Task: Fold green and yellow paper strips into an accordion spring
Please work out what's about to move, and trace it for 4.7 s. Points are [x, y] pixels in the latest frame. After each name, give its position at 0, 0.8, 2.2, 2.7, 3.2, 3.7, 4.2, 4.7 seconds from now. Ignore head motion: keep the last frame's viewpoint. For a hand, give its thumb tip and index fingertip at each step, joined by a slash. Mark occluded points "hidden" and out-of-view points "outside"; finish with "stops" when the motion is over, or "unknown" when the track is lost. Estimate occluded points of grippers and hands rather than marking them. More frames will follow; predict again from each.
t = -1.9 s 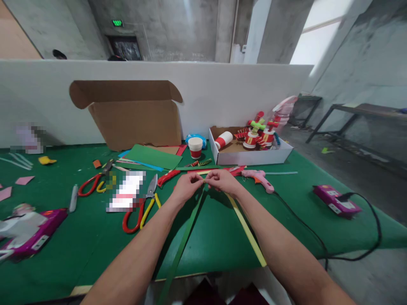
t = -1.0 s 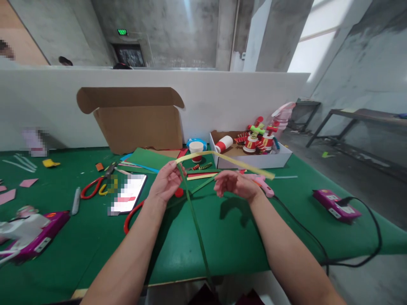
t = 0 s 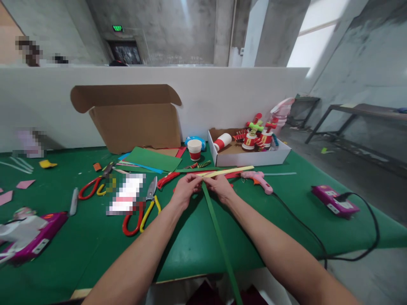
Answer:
green paper strip: [218, 230] [217, 231] [200, 231] [209, 226] [187, 174] [183, 171] [186, 168] [192, 168]
left hand: [205, 176]/[200, 179] [204, 176]/[200, 182] [209, 180]/[200, 180] [206, 177]/[198, 179] [198, 170]/[191, 179] [208, 182]/[201, 185] [207, 180]/[201, 183] [204, 178]/[197, 180]

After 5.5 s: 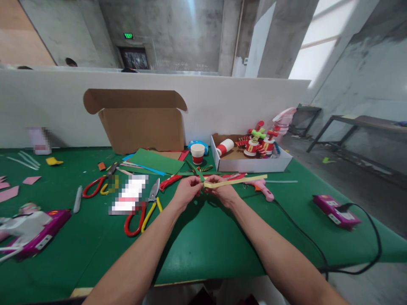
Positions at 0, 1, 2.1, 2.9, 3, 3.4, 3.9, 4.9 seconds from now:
green paper strip: [196, 171] [201, 173] [202, 171] [202, 171] [202, 171] [203, 172] [213, 179] [226, 168]
yellow paper strip: [236, 181] [190, 228] [157, 200] [155, 193] [155, 193] [160, 181] [176, 166] [179, 173]
right hand: [203, 184]/[207, 183] [207, 178]/[211, 178] [205, 178]/[207, 182] [204, 183]/[205, 184] [203, 183]/[205, 183] [203, 184]/[206, 183] [208, 176]/[208, 176] [206, 177]/[208, 182]

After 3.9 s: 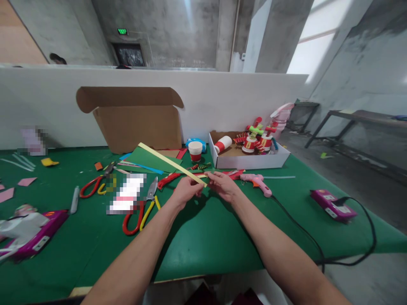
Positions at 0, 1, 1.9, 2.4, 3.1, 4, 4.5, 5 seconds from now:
green paper strip: [211, 176] [224, 165] [221, 159] [220, 170] [228, 167] [226, 168] [230, 181] [232, 217]
yellow paper strip: [174, 164] [177, 171] [181, 171] [180, 170] [195, 168] stops
left hand: [206, 185]/[204, 187] [207, 184]/[203, 185] [201, 188]/[197, 186] [203, 191]/[199, 192] [210, 181]/[202, 185] [207, 180]/[200, 184] [207, 181]/[202, 185] [205, 177]/[204, 183]
right hand: [206, 173]/[206, 174] [205, 174]/[206, 179] [213, 165]/[205, 168] [198, 187]/[201, 189] [201, 179]/[205, 183] [201, 180]/[204, 180] [200, 181]/[203, 179] [204, 178]/[205, 181]

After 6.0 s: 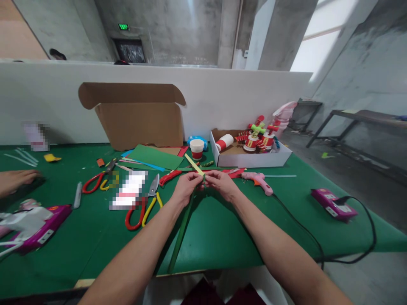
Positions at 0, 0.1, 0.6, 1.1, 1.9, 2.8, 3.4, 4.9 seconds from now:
green paper strip: [182, 226] [182, 226] [184, 226] [182, 227] [174, 229] [177, 228] [174, 224] [179, 186]
yellow paper strip: [194, 164] [193, 164] [194, 165] [194, 166] [194, 166] [172, 175] [234, 218] [198, 211]
left hand: [208, 176]/[203, 179] [209, 175]/[203, 179] [210, 177]/[203, 180] [210, 178]/[203, 181] [207, 176]/[203, 177] [203, 179]/[207, 180] [202, 173]/[203, 177] [192, 163]/[198, 169]
right hand: [203, 177]/[204, 175] [203, 177]/[205, 176] [203, 176]/[205, 178] [203, 176]/[206, 179] [202, 177]/[205, 179] [207, 173]/[209, 176] [204, 177]/[206, 177] [213, 166]/[216, 169]

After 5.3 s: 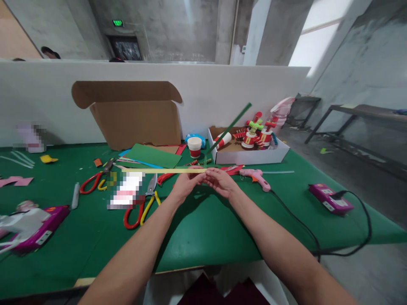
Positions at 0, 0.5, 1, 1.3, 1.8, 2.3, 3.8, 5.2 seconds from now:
green paper strip: [228, 130] [216, 154] [216, 156] [217, 156] [218, 158] [222, 163] [230, 176] [170, 185]
yellow paper strip: [165, 171] [163, 156] [181, 153] [185, 157] [186, 160] [186, 162] [191, 165] [195, 161]
left hand: [207, 173]/[204, 171] [202, 171]/[200, 176] [204, 171]/[202, 174] [203, 171]/[200, 175] [205, 171]/[201, 176] [205, 177]/[201, 181] [206, 174]/[201, 179] [204, 173]/[199, 175]

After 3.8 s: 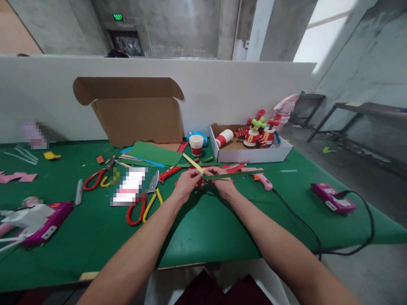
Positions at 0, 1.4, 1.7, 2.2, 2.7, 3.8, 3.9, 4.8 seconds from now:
green paper strip: [232, 175] [172, 183] [164, 186] [202, 208] [205, 214] [213, 155] stops
yellow paper strip: [193, 164] [197, 160] [196, 160] [186, 166] [189, 154] [185, 153] [180, 151] [173, 151]

